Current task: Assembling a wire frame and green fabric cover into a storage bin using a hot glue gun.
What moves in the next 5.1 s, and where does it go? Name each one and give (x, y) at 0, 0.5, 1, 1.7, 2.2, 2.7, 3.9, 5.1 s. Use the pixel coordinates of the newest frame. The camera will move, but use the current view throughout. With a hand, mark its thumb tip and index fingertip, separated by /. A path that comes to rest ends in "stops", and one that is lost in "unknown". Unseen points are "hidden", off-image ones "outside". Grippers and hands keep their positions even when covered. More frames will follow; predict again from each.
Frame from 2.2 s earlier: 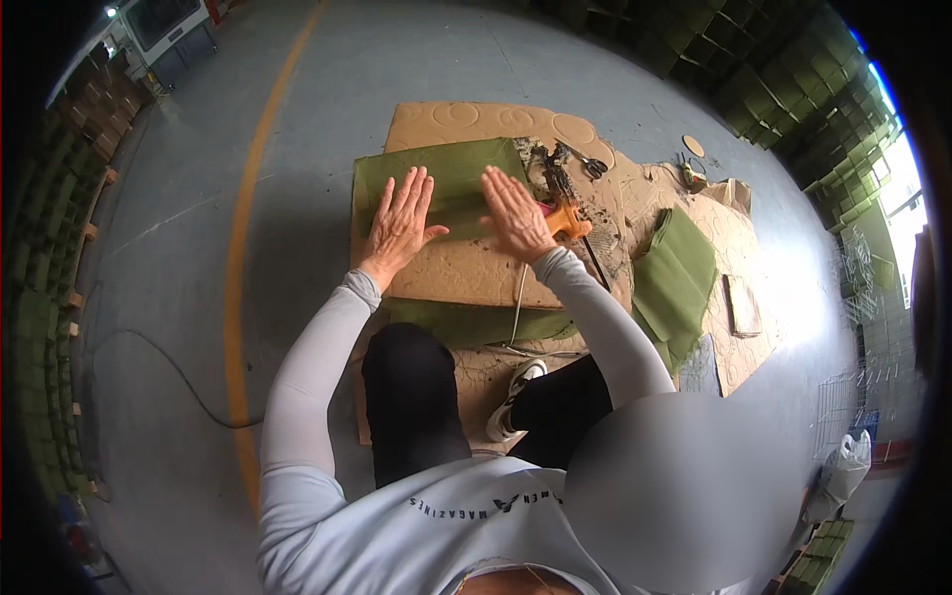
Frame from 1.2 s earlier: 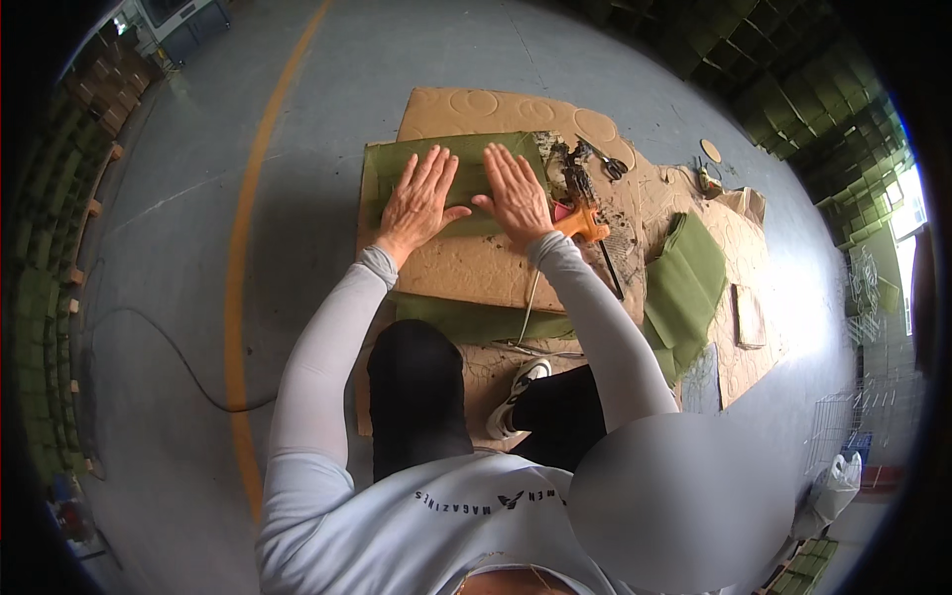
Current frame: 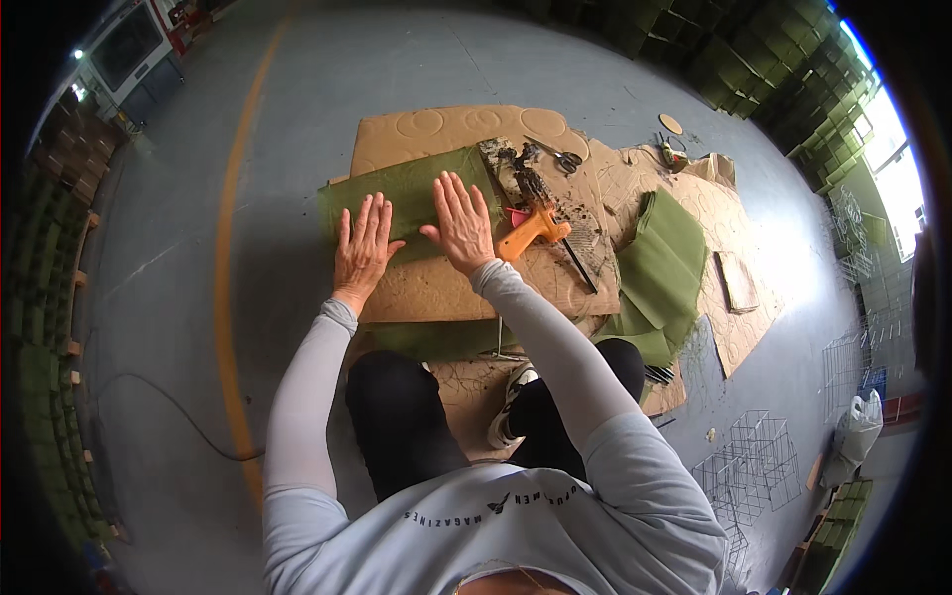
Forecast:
left hand: (402, 245)/(385, 200) (418, 237)/(400, 194) (399, 252)/(375, 210) (442, 237)/(417, 191) (430, 227)/(408, 184) (421, 244)/(403, 194) (422, 225)/(400, 185) (328, 249)/(331, 252)
right hand: (420, 231)/(438, 180) (464, 189)/(454, 169) (501, 126)/(508, 108) (438, 213)/(451, 170) (442, 218)/(439, 173) (433, 220)/(442, 168) (424, 206)/(442, 165) (489, 213)/(488, 221)

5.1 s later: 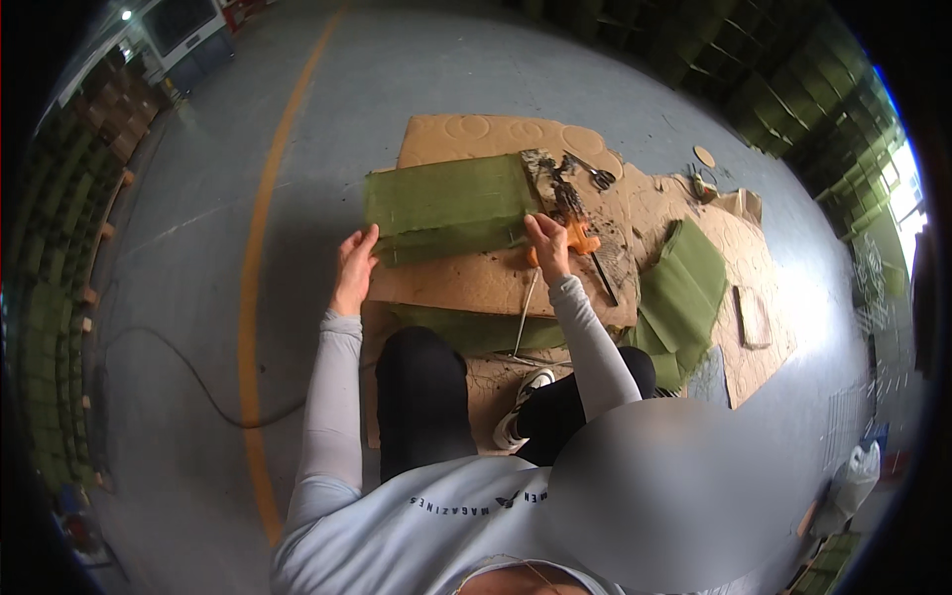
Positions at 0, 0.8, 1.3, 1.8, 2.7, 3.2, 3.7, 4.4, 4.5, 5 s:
green fabric-covered wire frame bin: (449, 207) (429, 205) (411, 211) (393, 218) (422, 210) (410, 198) (429, 196) (438, 197) (438, 197) (455, 202)
left hand: (372, 231)/(374, 234) (470, 188)/(458, 197) (474, 190)/(460, 197) (426, 169)/(414, 174) (481, 175)/(466, 178) (470, 158)/(456, 165) (492, 184)/(479, 187) (494, 190)/(481, 192) (495, 191)/(482, 194) (517, 209)/(503, 211)
right hand: (525, 218)/(523, 226) (529, 227)/(525, 222) (498, 251)/(498, 250) (488, 250)/(481, 247) (550, 253)/(545, 252) (471, 254)/(457, 264) (482, 242)/(459, 256) (497, 250)/(494, 254) (493, 248)/(486, 254) (496, 247)/(502, 253)

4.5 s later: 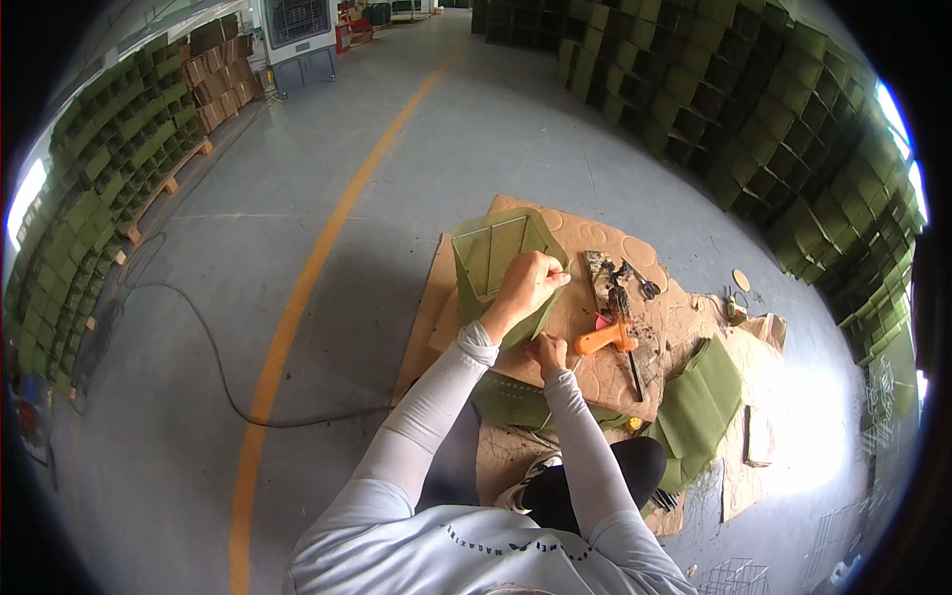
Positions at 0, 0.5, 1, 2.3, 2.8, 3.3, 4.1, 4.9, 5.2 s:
green fabric-covered wire frame bin: (507, 272) (521, 280) (529, 281) (523, 286) (548, 332) (553, 351) stops
orange hot glue gun: (613, 332) (613, 332) (616, 335) (673, 326) (620, 416) (590, 451) (584, 441) (583, 419) (584, 411)
left hand: (567, 278)/(555, 278) (582, 297)/(569, 297) (590, 295)/(576, 294) (506, 237)/(486, 242) (532, 282)/(517, 284) (533, 304)/(526, 296) stops
right hand: (540, 330)/(533, 334) (543, 330)/(546, 336) (608, 338)/(604, 344) (657, 344)/(657, 331) (608, 464)/(596, 427) (560, 498)/(557, 480) (541, 489)/(542, 472) (542, 472)/(541, 459) (541, 465)/(541, 451)

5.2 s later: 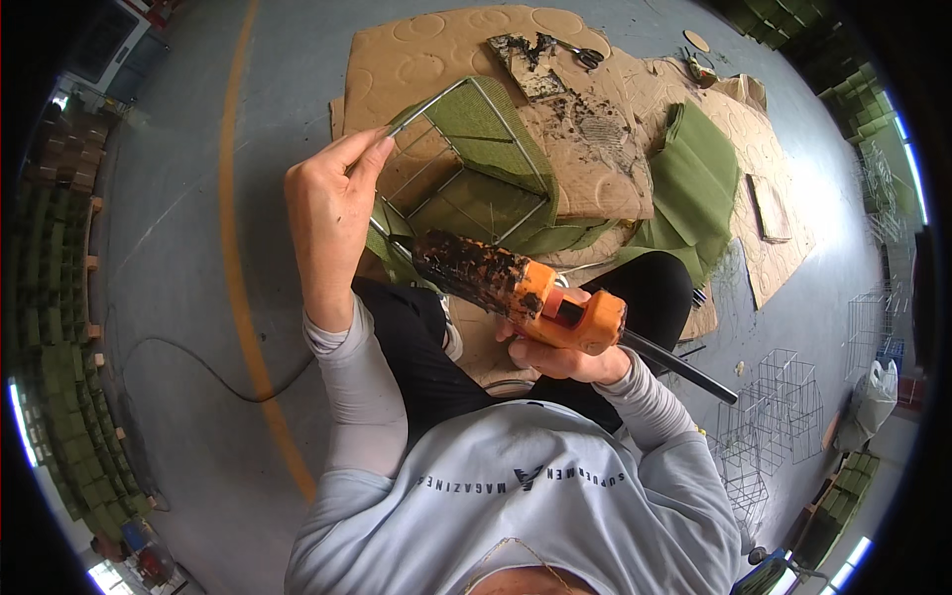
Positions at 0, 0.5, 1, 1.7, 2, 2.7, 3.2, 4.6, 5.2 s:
orange hot glue gun: (527, 290) (526, 288) (520, 288) (516, 283) (524, 296) (529, 303) (540, 306) (548, 328) (556, 341)
right hand: (515, 351)/(506, 333) (517, 348)/(508, 332) (508, 346)/(504, 334) (506, 343)/(502, 327) (512, 355)/(507, 337) (514, 361)/(514, 349) (524, 363)/(518, 349) (535, 378)/(532, 364) (547, 388)/(547, 377)

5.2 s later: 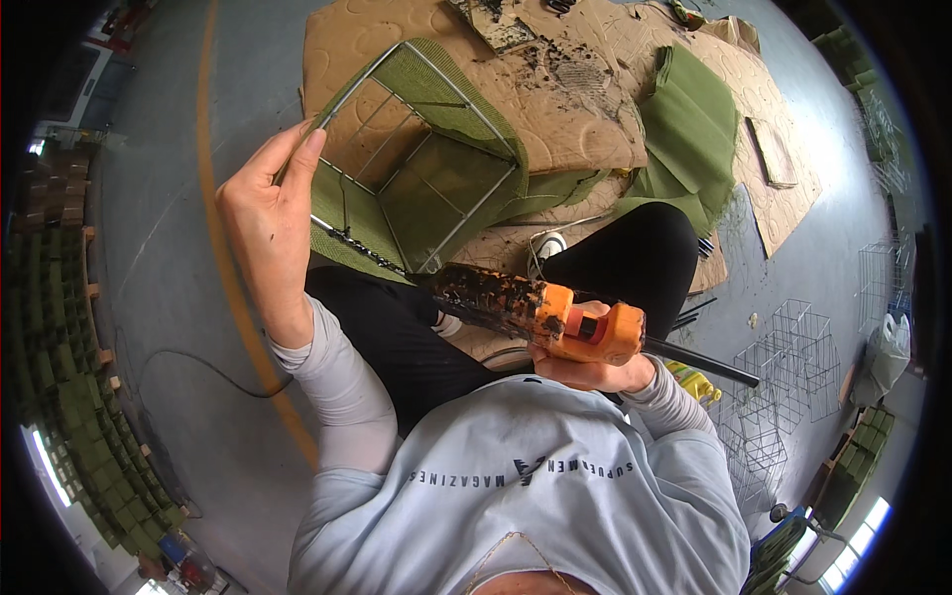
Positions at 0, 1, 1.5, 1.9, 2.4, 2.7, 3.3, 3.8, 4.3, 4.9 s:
orange hot glue gun: (544, 312) (571, 303) (560, 307) (584, 291) (602, 277) (605, 268) (618, 258) (617, 254) (637, 250) (635, 244)
left hand: (318, 130)/(306, 121) (322, 129)/(312, 119) (330, 131)/(321, 118) (329, 129)/(320, 116) (328, 128)/(320, 115) (339, 127)/(331, 115) (343, 131)/(338, 119) (345, 131)/(340, 119) (342, 127)/(336, 117) (337, 120)/(330, 111)
right hand: (539, 364)/(537, 353) (560, 358)/(563, 349) (550, 373)/(548, 352) (571, 362)/(570, 340) (582, 344)/(576, 324) (603, 344)/(583, 319) (613, 338)/(602, 301) (617, 320)/(605, 300) (619, 321)/(614, 290) (613, 309)/(612, 280)

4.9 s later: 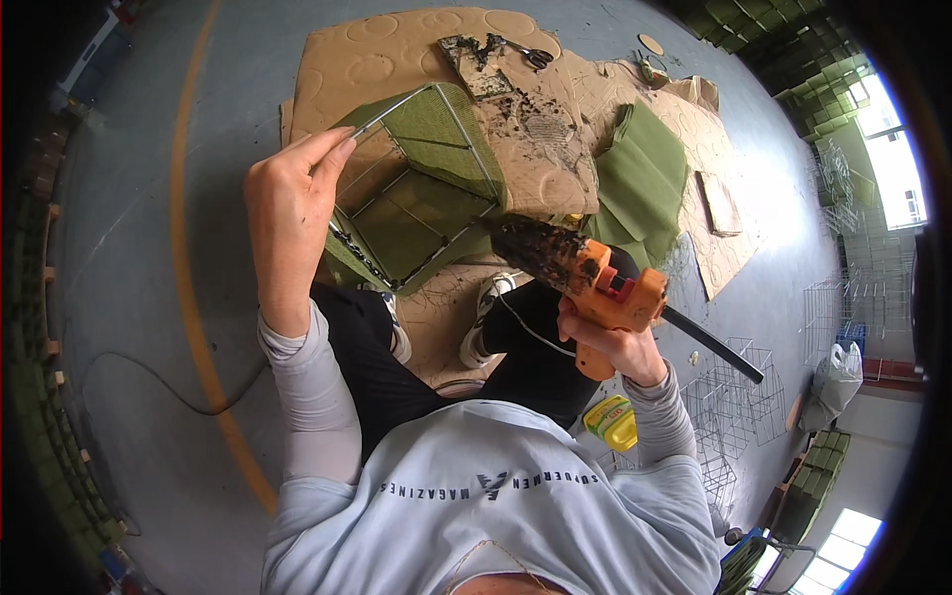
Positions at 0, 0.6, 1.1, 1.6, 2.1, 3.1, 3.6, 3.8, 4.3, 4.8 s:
orange hot glue gun: (586, 275) (576, 286) (561, 293) (564, 297) (593, 275) (582, 287) (587, 282) (587, 281) (580, 284) (598, 276)
right hand: (566, 331)/(565, 306) (557, 344)/(554, 322) (550, 371)/(534, 345) (546, 360)/(544, 334) (569, 328)/(570, 306) (561, 343)/(557, 318) (562, 337)/(562, 314) (562, 335)/(562, 310) (559, 340)/(565, 308) (571, 325)/(571, 302)

